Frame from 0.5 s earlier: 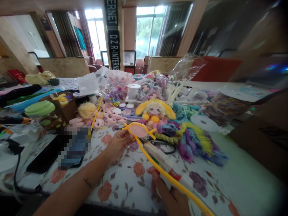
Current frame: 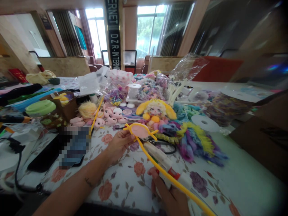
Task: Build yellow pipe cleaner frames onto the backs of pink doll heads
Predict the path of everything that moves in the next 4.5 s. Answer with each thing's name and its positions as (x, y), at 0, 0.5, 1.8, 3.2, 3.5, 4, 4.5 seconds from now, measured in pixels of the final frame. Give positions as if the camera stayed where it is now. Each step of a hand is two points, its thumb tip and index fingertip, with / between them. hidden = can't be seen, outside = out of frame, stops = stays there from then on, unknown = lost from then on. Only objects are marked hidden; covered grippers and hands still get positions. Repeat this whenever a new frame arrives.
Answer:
pink doll head with yellow pipe cleaner frame: (140, 130) (139, 130) (139, 129) (140, 130) (139, 129) (133, 123) (134, 125)
white hot glue gun: hidden hidden (174, 167) (178, 168) (181, 169) (283, 161) (252, 146)
left hand: (136, 136)/(137, 130) (135, 135)/(136, 130) (135, 134)/(136, 129) (135, 135)/(136, 129) (135, 134)/(135, 129) (127, 129)/(127, 127) (130, 130)/(129, 127)

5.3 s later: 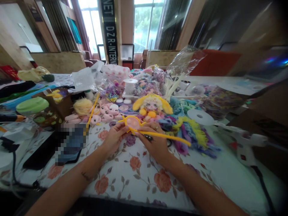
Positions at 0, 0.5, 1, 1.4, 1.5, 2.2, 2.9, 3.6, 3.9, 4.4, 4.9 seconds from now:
left hand: (130, 126)/(131, 122) (131, 127)/(131, 123) (133, 130)/(133, 123) (133, 131)/(134, 123) (132, 130)/(131, 122) (133, 131)/(133, 123) (133, 131)/(134, 124) (131, 129)/(126, 126) stops
right hand: (138, 132)/(138, 130) (143, 134)/(143, 136) (142, 135)/(142, 137) (142, 135)/(141, 137) (143, 135)/(141, 136) (142, 134)/(141, 136) (141, 136)/(139, 137) stops

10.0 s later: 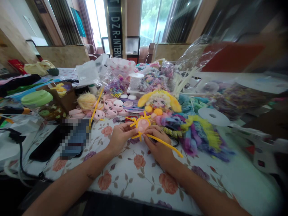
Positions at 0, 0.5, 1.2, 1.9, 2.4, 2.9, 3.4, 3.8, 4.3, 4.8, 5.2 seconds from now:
pink doll head with yellow pipe cleaner frame: (143, 125) (143, 126) (143, 126) (141, 125) (142, 126) (143, 126) (142, 127) (142, 127) (146, 125) (147, 131) (145, 131)
left hand: (140, 131)/(138, 123) (141, 132)/(138, 123) (140, 133)/(140, 127) (139, 131)/(139, 123) (140, 133)/(140, 125) (140, 132)/(139, 129) (141, 133)/(140, 136) (140, 133)/(136, 138) (140, 130)/(138, 133) (143, 139)/(148, 140) (144, 140)/(148, 141)
right hand: (145, 133)/(145, 136) (146, 133)/(145, 136) (144, 134)/(143, 136) (143, 134)/(142, 133) (144, 133)/(143, 135) (144, 132)/(145, 135) (143, 133)/(144, 136) (143, 133)/(144, 136) (146, 131)/(148, 133) (150, 136)/(152, 136) (150, 136)/(149, 136)

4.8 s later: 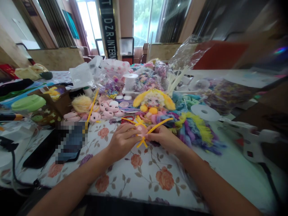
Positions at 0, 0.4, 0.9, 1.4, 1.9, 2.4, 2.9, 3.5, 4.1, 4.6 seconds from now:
pink doll head with yellow pipe cleaner frame: (142, 130) (140, 130) (139, 130) (139, 131) (122, 116) (121, 117) (122, 117) (121, 117) (125, 114) (121, 114)
black-handled scissors: (169, 140) (169, 140) (169, 140) (169, 140) (169, 140) (153, 136) (177, 109) (154, 130) (153, 134) (152, 135)
left hand: (139, 138)/(143, 139) (139, 139)/(143, 140) (139, 137)/(142, 138) (139, 140)/(144, 140) (121, 119)/(123, 117) (122, 120)/(124, 118) (121, 118)/(122, 116) (122, 120)/(125, 119) (127, 125)/(130, 123) (123, 125)/(127, 123)
right hand: (145, 135)/(147, 135) (145, 135)/(144, 135) (146, 134)/(143, 134) (143, 132)/(143, 135) (157, 123)/(157, 126) (155, 137)/(159, 136) (178, 112)/(172, 115) (154, 133)/(159, 133) (156, 136)/(160, 136) (157, 137)/(159, 138)

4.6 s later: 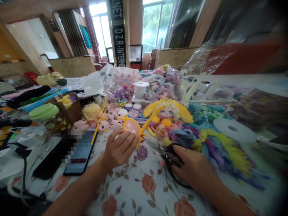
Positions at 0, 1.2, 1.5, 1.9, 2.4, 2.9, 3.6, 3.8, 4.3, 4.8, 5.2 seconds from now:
pink doll head with yellow pipe cleaner frame: (131, 128) (135, 129) (136, 130) (135, 131) (123, 125) (138, 134) (161, 151) (161, 151) (158, 151) stops
black-handled scissors: (167, 154) (165, 155) (165, 157) (164, 156) (168, 153) (157, 168) (167, 183) stops
left hand: (134, 142)/(139, 140) (137, 146)/(141, 144) (137, 145)/(141, 143) (137, 144)/(140, 144) (128, 131)/(131, 132) (138, 141)/(140, 141) (154, 161)/(164, 161) (154, 162)/(163, 161) (153, 160)/(156, 159) (153, 161)/(153, 161) (153, 162)/(152, 164)
right hand: (173, 157)/(176, 160) (171, 159)/(176, 162) (171, 159)/(174, 162) (171, 161)/(173, 163) (171, 156)/(175, 156) (163, 162)/(158, 155) (169, 162)/(163, 162) (170, 160)/(163, 162) (165, 161)/(158, 161) (166, 162)/(157, 161) (166, 162)/(157, 165)

